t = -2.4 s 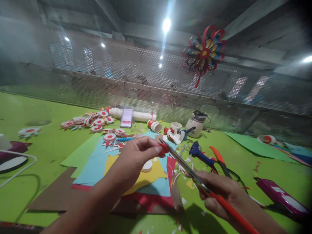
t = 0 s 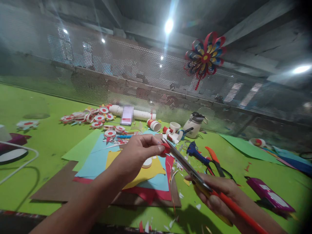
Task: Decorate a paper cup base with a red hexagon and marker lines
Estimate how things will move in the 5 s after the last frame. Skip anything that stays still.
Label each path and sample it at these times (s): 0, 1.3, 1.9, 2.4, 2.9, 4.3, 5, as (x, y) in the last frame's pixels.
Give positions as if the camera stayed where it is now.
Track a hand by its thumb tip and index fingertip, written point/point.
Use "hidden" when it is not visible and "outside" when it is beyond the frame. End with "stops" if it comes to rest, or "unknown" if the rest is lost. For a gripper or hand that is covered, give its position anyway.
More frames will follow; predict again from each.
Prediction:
scissors with red and yellow handles: (203, 185) (203, 185) (203, 186) (203, 186) (204, 188) (207, 179) (187, 173)
small red paper hexagon: (166, 148) (166, 149) (166, 149) (166, 149) (166, 150) (165, 147) (164, 140)
left hand: (167, 148)/(163, 151) (168, 149)/(163, 151) (168, 148)/(164, 152) (168, 150)/(163, 153) (168, 149)/(163, 153) (167, 146)/(164, 150) (164, 139)/(165, 141)
right hand: (206, 200)/(187, 191) (205, 201)/(188, 193) (205, 199)/(188, 192) (204, 200)/(193, 199) (203, 200)/(191, 198) (200, 184)/(189, 178) (187, 179)/(184, 169)

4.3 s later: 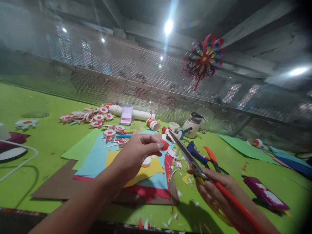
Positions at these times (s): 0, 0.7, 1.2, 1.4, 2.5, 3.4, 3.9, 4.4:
scissors with red and yellow handles: (205, 177) (185, 172) (184, 173) (190, 175) stops
small red paper hexagon: (164, 146) (163, 139) (165, 140) (167, 143) (171, 153) (172, 150) stops
left hand: (167, 144)/(163, 148) (163, 138)/(165, 140) (165, 140)/(166, 143) (166, 144)/(166, 146) (173, 153)/(168, 157) (172, 149)/(171, 154) (173, 151)/(171, 153) (169, 148)/(173, 153)
right hand: (198, 181)/(188, 176) (185, 178)/(183, 168) (185, 172)/(182, 168) (180, 154)/(176, 161) (174, 153)/(174, 159) (175, 153)/(174, 157) (175, 154)/(174, 154) (175, 152)/(175, 154)

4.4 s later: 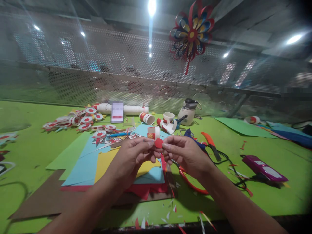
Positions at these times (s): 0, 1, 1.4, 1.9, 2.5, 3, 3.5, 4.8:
left hand: (156, 143)/(161, 148) (161, 146)/(158, 148) (159, 149)/(158, 148) (154, 147)/(157, 150) (159, 144)/(157, 149) (160, 145)/(158, 150) (156, 148)/(157, 148) (159, 142)/(152, 143)
right hand: (162, 146)/(164, 148) (164, 145)/(162, 144) (162, 144)/(164, 148) (162, 145)/(164, 148) (165, 139)/(163, 148) (163, 148)/(164, 150) (161, 147)/(164, 151) (190, 172)/(181, 162)

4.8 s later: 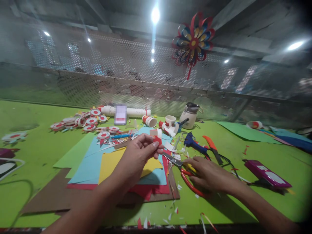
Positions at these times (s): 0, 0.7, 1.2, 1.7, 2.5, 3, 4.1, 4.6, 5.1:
scissors with red and yellow handles: (184, 167) (186, 164) (201, 168) (193, 173) (193, 175) (193, 175) (194, 171) (191, 164) (202, 167)
left hand: (163, 142)/(156, 144) (162, 143)/(154, 144) (163, 146)/(158, 147) (162, 144)/(162, 147) (162, 144)/(161, 147) (162, 144)/(161, 147) (164, 147)/(161, 148) (164, 146)/(159, 140) (164, 146)/(159, 148)
right hand: (192, 174)/(183, 165) (189, 170)/(182, 164) (195, 176)/(186, 166) (188, 180)/(185, 180) (184, 180)/(179, 173) (183, 181)/(178, 171) (184, 173)/(182, 168) (188, 166)/(188, 160) (194, 170)/(192, 164)

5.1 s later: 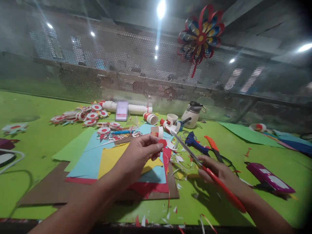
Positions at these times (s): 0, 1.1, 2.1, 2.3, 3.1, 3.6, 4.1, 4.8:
scissors with red and yellow handles: (203, 167) (212, 182) (214, 184) (213, 184) (213, 183) (214, 183) (202, 170) (213, 170)
small red paper hexagon: (162, 143) (165, 150) (165, 150) (165, 150) (165, 150) (165, 150) (166, 148) (162, 144)
left hand: (166, 145)/(160, 146) (171, 148)/(165, 152) (170, 149)/(165, 153) (170, 149)/(165, 153) (169, 149)/(163, 153) (169, 149)/(164, 154) (169, 148)/(166, 150) (166, 142)/(162, 145)
right hand: (195, 170)/(193, 164) (208, 195)/(194, 177) (211, 198)/(196, 177) (210, 198)/(195, 176) (208, 197)/(194, 178) (207, 192)/(194, 175) (201, 172)/(199, 164) (187, 154)/(183, 155)

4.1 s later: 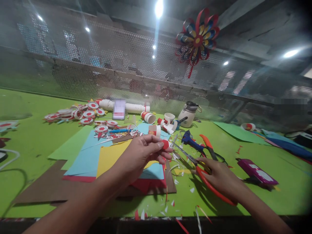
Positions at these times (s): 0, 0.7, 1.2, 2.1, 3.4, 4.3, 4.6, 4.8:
scissors with red and yellow handles: (198, 166) (209, 164) stops
right hand: (196, 168)/(195, 160) (184, 150)/(181, 152) (165, 143)/(165, 148) (165, 147)/(165, 151) (171, 143)/(170, 146) (172, 143)/(171, 148) (170, 144)/(168, 149) (168, 145)/(167, 150)

